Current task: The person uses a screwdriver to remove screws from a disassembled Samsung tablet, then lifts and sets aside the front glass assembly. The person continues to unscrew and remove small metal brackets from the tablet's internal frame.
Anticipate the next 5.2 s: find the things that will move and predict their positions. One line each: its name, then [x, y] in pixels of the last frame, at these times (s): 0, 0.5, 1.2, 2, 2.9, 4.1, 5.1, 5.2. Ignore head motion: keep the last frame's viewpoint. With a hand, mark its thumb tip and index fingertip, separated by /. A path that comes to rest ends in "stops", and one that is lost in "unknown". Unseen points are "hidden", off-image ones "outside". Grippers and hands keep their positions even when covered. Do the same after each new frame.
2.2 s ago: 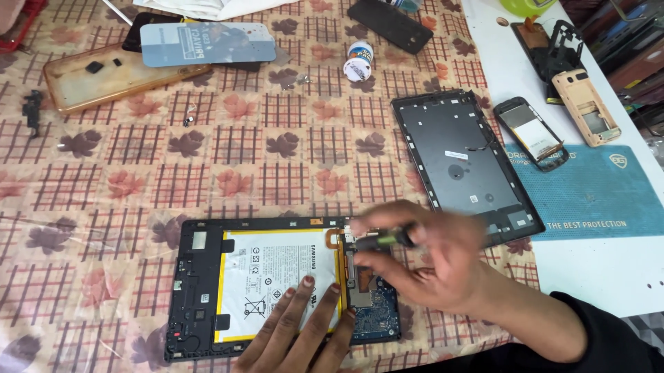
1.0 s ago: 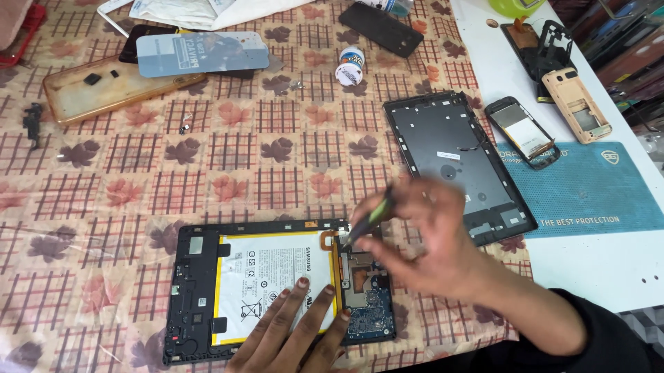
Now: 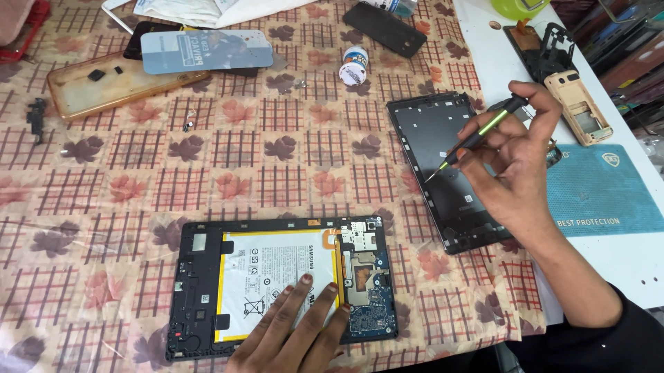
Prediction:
green and black screwdriver: [477, 137] [473, 140] [413, 191] stops
left hand: [352, 358]/[338, 308] [355, 363]/[341, 301] [344, 341]/[337, 310] [343, 340]/[338, 312] [349, 349]/[337, 311] [342, 341]/[338, 312] stops
right hand: [464, 149]/[512, 97] [459, 153]/[528, 95] [406, 215]/[448, 145] [402, 218]/[446, 149] [403, 219]/[443, 153] [405, 215]/[448, 147] [403, 215]/[444, 143] [401, 216]/[441, 142]

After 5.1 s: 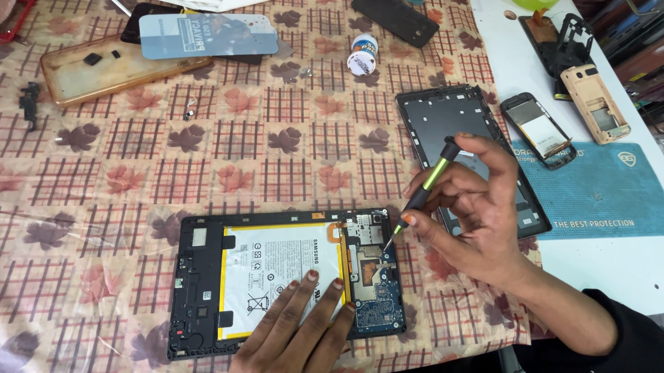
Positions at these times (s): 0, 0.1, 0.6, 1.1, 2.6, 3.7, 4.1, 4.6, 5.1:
green and black screwdriver: [424, 190] [421, 189] [425, 184] [429, 182] [425, 187] [427, 185] [427, 185] [427, 217] [429, 221]
left hand: [347, 341]/[342, 308] [350, 344]/[342, 308] [348, 344]/[343, 309] [347, 340]/[343, 309] [347, 342]/[342, 308] [351, 348]/[342, 308] [354, 353]/[342, 309] [348, 345]/[341, 310] [350, 347]/[340, 310]
right hand: [414, 214]/[462, 140] [411, 214]/[458, 138] [411, 206]/[455, 129] [419, 202]/[469, 126] [420, 208]/[461, 133] [416, 202]/[460, 126] [418, 203]/[462, 130] [422, 234]/[454, 185] [434, 241]/[466, 199]

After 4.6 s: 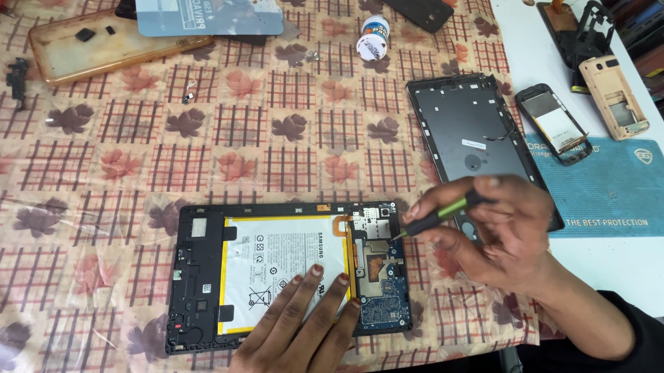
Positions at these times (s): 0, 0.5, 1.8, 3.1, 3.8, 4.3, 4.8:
green and black screwdriver: [443, 214] [445, 219] [449, 238] [557, 109] [530, 118] [540, 117] [545, 113]
left hand: [355, 343]/[347, 306] [356, 344]/[346, 306] [359, 352]/[345, 305] [362, 352]/[347, 305] [366, 360]/[348, 302] stops
right hand: [435, 232]/[477, 182] [448, 239]/[488, 197] [420, 265]/[480, 224] [541, 125]/[629, 75] [518, 130]/[580, 83] [527, 127]/[594, 84] [526, 123]/[603, 91]

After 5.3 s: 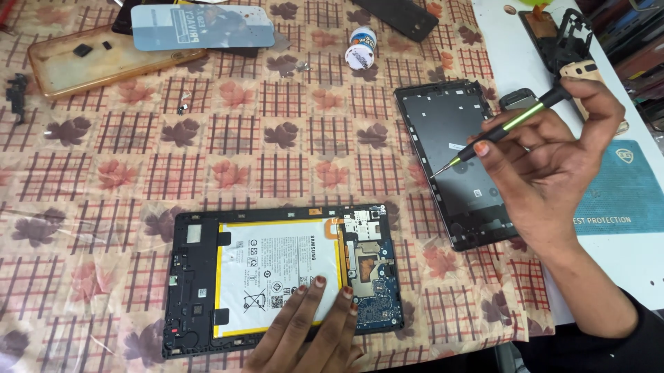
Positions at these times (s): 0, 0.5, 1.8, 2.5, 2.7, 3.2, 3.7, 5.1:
green and black screwdriver: [504, 130] [517, 126] [444, 196] [442, 195] [440, 196] [436, 197] [439, 205] [439, 177]
opened Samsung tablet with white battery: [282, 279] [282, 279] [295, 295] [307, 299] stops
left hand: [360, 348]/[346, 310] [359, 358]/[343, 313] [358, 351]/[355, 333] [372, 351]/[374, 337] [370, 353]/[373, 340] [369, 349]/[373, 337] [366, 349]/[371, 334] [373, 361]/[375, 350]
right hand: [486, 138]/[560, 101] [499, 140]/[572, 97] [429, 210]/[498, 168] [427, 212]/[494, 166] [426, 213]/[492, 167] [424, 214]/[481, 166] [427, 216]/[489, 175] [442, 190]/[490, 138]

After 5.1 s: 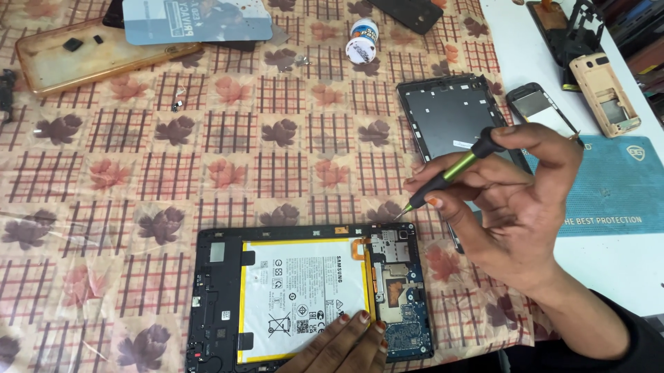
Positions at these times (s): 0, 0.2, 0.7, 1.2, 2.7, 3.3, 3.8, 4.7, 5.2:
green and black screwdriver: [447, 175] [455, 173] [449, 171] [437, 161] [488, 153] [484, 153] [479, 155] [473, 161] [457, 188]
opened Samsung tablet with white battery: [308, 297] [308, 297] [308, 297] [305, 298] [319, 317] [315, 306] [307, 285] [324, 245] [358, 217]
left hand: [376, 360]/[378, 349] [366, 359]/[367, 350] [291, 333]/[264, 243] [272, 361]/[213, 229] [207, 300]/[208, 321] [266, 341]/[203, 270] [272, 355]/[186, 266] [323, 352]/[259, 290] [364, 339]/[344, 318]
right hand: [449, 188]/[503, 134] [451, 185]/[510, 134] [446, 182]/[506, 126] [436, 174]/[469, 104] [502, 154]/[526, 100] [497, 156]/[524, 102] [493, 158]/[519, 99] [481, 166]/[512, 102] [455, 200]/[502, 124]

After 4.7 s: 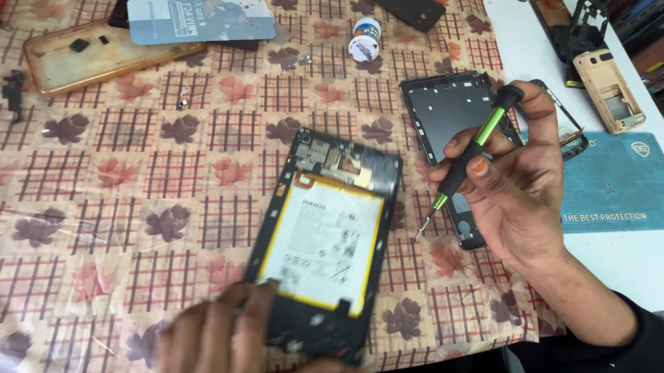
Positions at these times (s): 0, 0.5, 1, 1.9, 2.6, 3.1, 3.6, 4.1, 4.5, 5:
green and black screwdriver: [469, 157] [453, 185] [425, 210] [386, 258] [388, 264] [370, 283] [382, 282] [378, 295] [372, 302] [356, 289]
opened Samsung tablet with white battery: [322, 242] [355, 214] [350, 209] stops
left hand: [322, 349]/[259, 287] [364, 336]/[344, 316] [372, 358]/[352, 321] [356, 336]/[351, 338] [356, 341]/[352, 337] [356, 339]/[353, 335] [353, 333]/[349, 332] [340, 325]/[340, 323] [332, 322]/[334, 315] [340, 323]/[347, 312]
right hand: [476, 162]/[507, 98] [450, 196]/[496, 120] [422, 232]/[460, 152] [382, 294]/[405, 223] [382, 306]/[403, 235] [393, 303]/[381, 274] [385, 320]/[399, 272] [396, 290]/[407, 284] [365, 341]/[397, 314] [367, 308]/[367, 278]

